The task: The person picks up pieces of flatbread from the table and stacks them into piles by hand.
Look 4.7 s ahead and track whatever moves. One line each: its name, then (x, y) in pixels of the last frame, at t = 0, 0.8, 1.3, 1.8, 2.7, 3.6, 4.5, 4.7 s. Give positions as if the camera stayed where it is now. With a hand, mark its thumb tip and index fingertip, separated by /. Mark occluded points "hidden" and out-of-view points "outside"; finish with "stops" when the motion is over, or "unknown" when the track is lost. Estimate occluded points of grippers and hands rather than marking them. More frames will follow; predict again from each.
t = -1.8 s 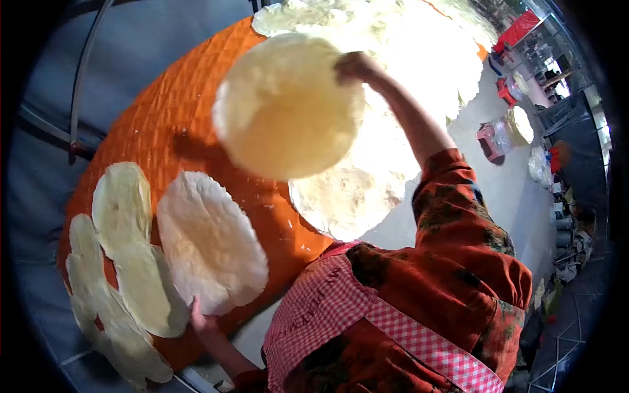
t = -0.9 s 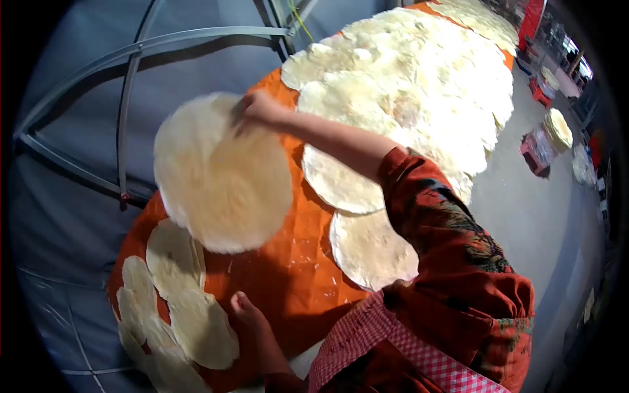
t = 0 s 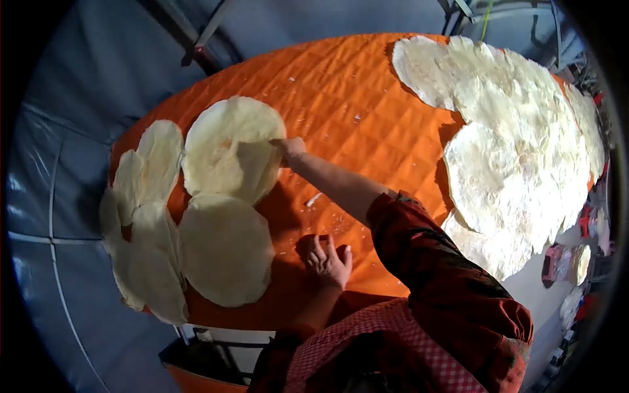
round flatbread: (234, 149) (213, 181) (268, 205) (274, 195) (404, 38) (403, 54) stops
round flatbread: hidden hidden hidden hidden (275, 209) (271, 197) (282, 218) (280, 148)
left hand: (348, 248)/(330, 237) (204, 249)/(216, 228) (226, 255)/(241, 234) (240, 250)/(254, 236) (249, 261)/(253, 248) (256, 251)/(254, 242) (259, 271)/(261, 258) (267, 274)/(269, 263)
right hand: (271, 140)/(277, 146) (208, 259)/(196, 239) (261, 261)/(258, 241) (266, 254)/(262, 240) (446, 56)/(440, 58) (274, 251)/(266, 234) (281, 256)/(280, 249) (343, 145)/(343, 140)

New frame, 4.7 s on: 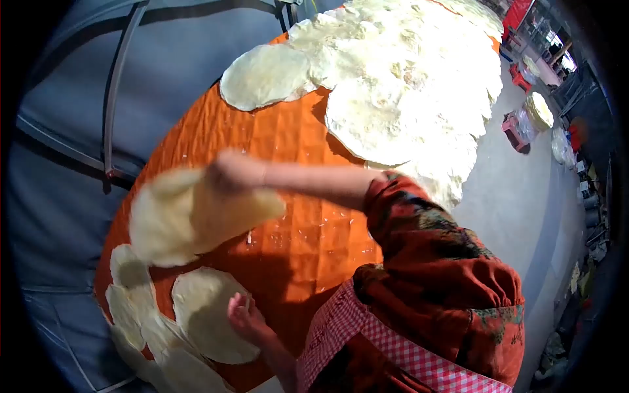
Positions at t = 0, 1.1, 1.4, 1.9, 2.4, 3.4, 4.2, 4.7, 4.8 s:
round flatbread: (197, 214) (300, 91) stops
round flatbread: (214, 314) (218, 320) (188, 326) (220, 324) (216, 321) (291, 202) (369, 227) (335, 271) (335, 271)
round flatbread: hidden hidden hidden hidden hidden (231, 314) (235, 330) (220, 308) (225, 258)
left hand: (238, 308)/(237, 300) (267, 352)/(265, 350) (217, 375)/(217, 366) (215, 353)/(218, 342) (208, 356)/(217, 340) (220, 352)/(222, 346) (218, 363)/(214, 356) (198, 371)/(189, 357) (204, 367)/(194, 357)
right hand: (221, 184)/(221, 181) (231, 302)/(235, 298) (164, 324)/(162, 316) (240, 365)/(228, 350) (223, 354)/(217, 345) (342, 172)/(339, 170) (387, 200)/(389, 184) (211, 315)/(207, 311) (225, 266)/(229, 259)

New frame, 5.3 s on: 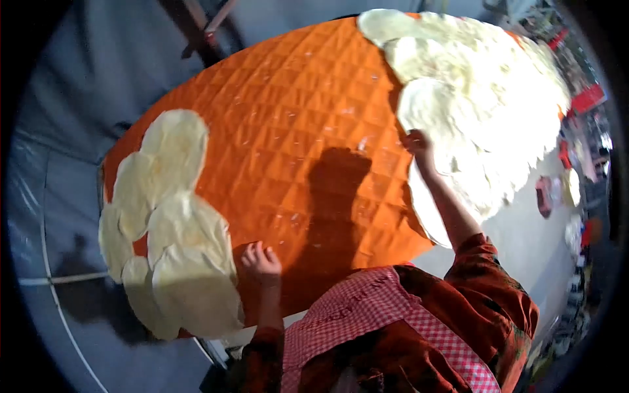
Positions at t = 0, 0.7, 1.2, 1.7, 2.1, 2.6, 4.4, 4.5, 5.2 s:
round flatbread: (176, 149) (166, 147) (221, 219) (237, 184) (369, 64) (380, 93) stops
round flatbread: (197, 290) (197, 290) (197, 290) (197, 290) (197, 290) (197, 290) (211, 270) (216, 266) (364, 153)
round flatbread: (189, 224) (189, 224) (189, 224) (189, 224) (189, 224) (184, 223) (251, 184) stops
left hand: (267, 248)/(259, 243) (262, 243)/(252, 240) (201, 265)/(214, 249) (238, 261)/(241, 249) (274, 265)/(267, 257) (265, 296)/(260, 293) (216, 303)/(217, 294) (226, 307)/(213, 301) (204, 314)/(206, 304)
right hand: (410, 142)/(408, 134) (170, 130)/(175, 128) (221, 266)/(219, 261) (254, 170)/(259, 171) (421, 85)/(417, 85) (227, 246)/(229, 243) (218, 298)/(210, 291) (218, 292)/(214, 289) (363, 215)/(369, 191)

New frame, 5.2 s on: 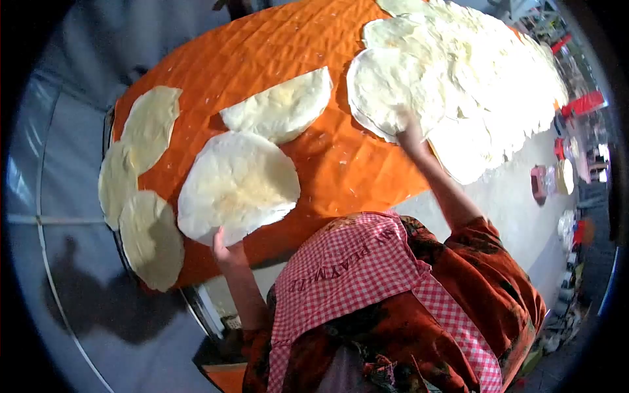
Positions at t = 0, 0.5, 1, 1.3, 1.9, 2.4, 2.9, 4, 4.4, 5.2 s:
round flatbread: (238, 187) (237, 86) (367, 13) (367, 13) (367, 13) (367, 13) (367, 13) hidden hidden hidden
round flatbread: (282, 106) (282, 106) (282, 106) (282, 106) (276, 115) (277, 113) (326, 31) (346, 43) stops
round flatbread: (150, 126) (150, 126) (150, 126) (150, 126) (150, 126) (150, 126) (150, 126) (141, 124) (161, 156) (179, 126)
left hand: (219, 232)/(221, 223) (216, 173)/(211, 159) (260, 184)/(253, 180) (259, 181)/(251, 175) (258, 184)/(250, 177) (259, 181)/(252, 174) (260, 179)/(252, 174) (194, 224)/(192, 219) (138, 208)/(146, 188) (183, 221)/(186, 214)
right hand: (390, 127)/(395, 106) (277, 49)/(273, 49) (360, 37)/(360, 40) (311, 130)/(291, 110) (281, 83)/(276, 81) (291, 116)/(280, 109) (367, 19)/(370, 13) (127, 100)/(130, 95) (118, 196)/(124, 190) (162, 108)/(167, 106)

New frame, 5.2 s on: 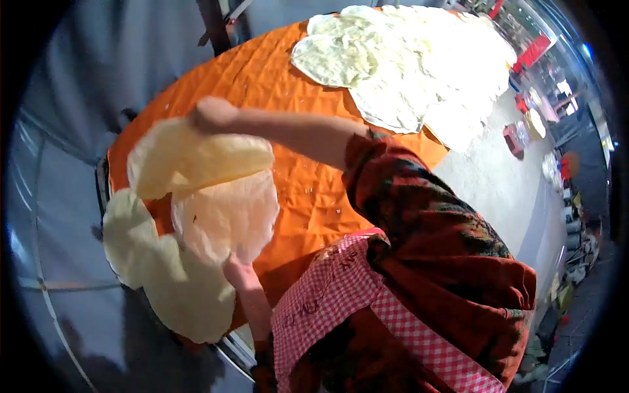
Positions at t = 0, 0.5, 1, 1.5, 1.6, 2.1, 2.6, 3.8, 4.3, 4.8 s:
round flatbread: (197, 157) (251, 111) (275, 39) (277, 48) stops
round flatbread: (226, 216) (236, 219) (239, 205) (253, 151) (273, 118) (318, 109) stops
round flatbread: (189, 290) (189, 290) (189, 290) (189, 290) (189, 290) (189, 290) (179, 293) (216, 232) (282, 135) (389, 136)
left hand: (232, 250)/(231, 243) (260, 276)/(252, 268) (263, 258)/(255, 251) (233, 197)/(227, 185) (234, 214)/(229, 203) (259, 296)/(258, 291) (202, 340)/(203, 333) (193, 276)/(200, 262) (192, 295)/(194, 287) (192, 290)/(191, 282)
right hand: (199, 125)/(202, 124) (265, 61)/(265, 63) (295, 30)/(294, 29) (272, 131)/(269, 128) (301, 91)/(299, 91) (314, 164)/(307, 163) (180, 271)/(182, 266) (215, 266)/(216, 260) (330, 128)/(326, 126) (358, 188)/(358, 175)

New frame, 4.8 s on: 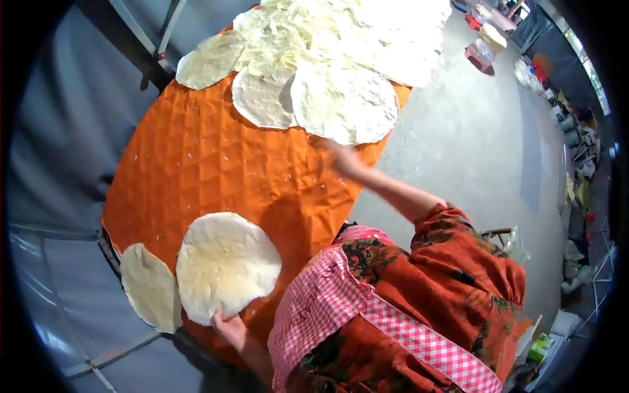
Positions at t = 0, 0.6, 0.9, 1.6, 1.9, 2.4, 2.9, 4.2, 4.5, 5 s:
round flatbread: (228, 267) (177, 226) (189, 109) (215, 92) stops
round flatbread: (150, 288) (150, 288) (150, 288) (151, 288) (141, 294) (189, 284) (199, 283) (246, 160) (265, 201) (265, 201)
left hand: (217, 311)/(214, 304) (145, 265)/(148, 250) (204, 283)/(201, 282) (219, 286)/(212, 285) (224, 287)/(215, 286) (197, 336)/(194, 316) (203, 323)/(204, 306) (217, 343)/(217, 335) (218, 342)/(211, 336) (211, 345)/(211, 330)
right hand: (330, 158)/(326, 146) (153, 208)/(155, 203) (211, 68)/(209, 69) (149, 260)/(153, 259) (124, 271)/(123, 268) (212, 329)/(205, 320) (210, 311)/(211, 306) (290, 113)/(291, 116) (342, 120)/(347, 107) (223, 327)/(218, 323)

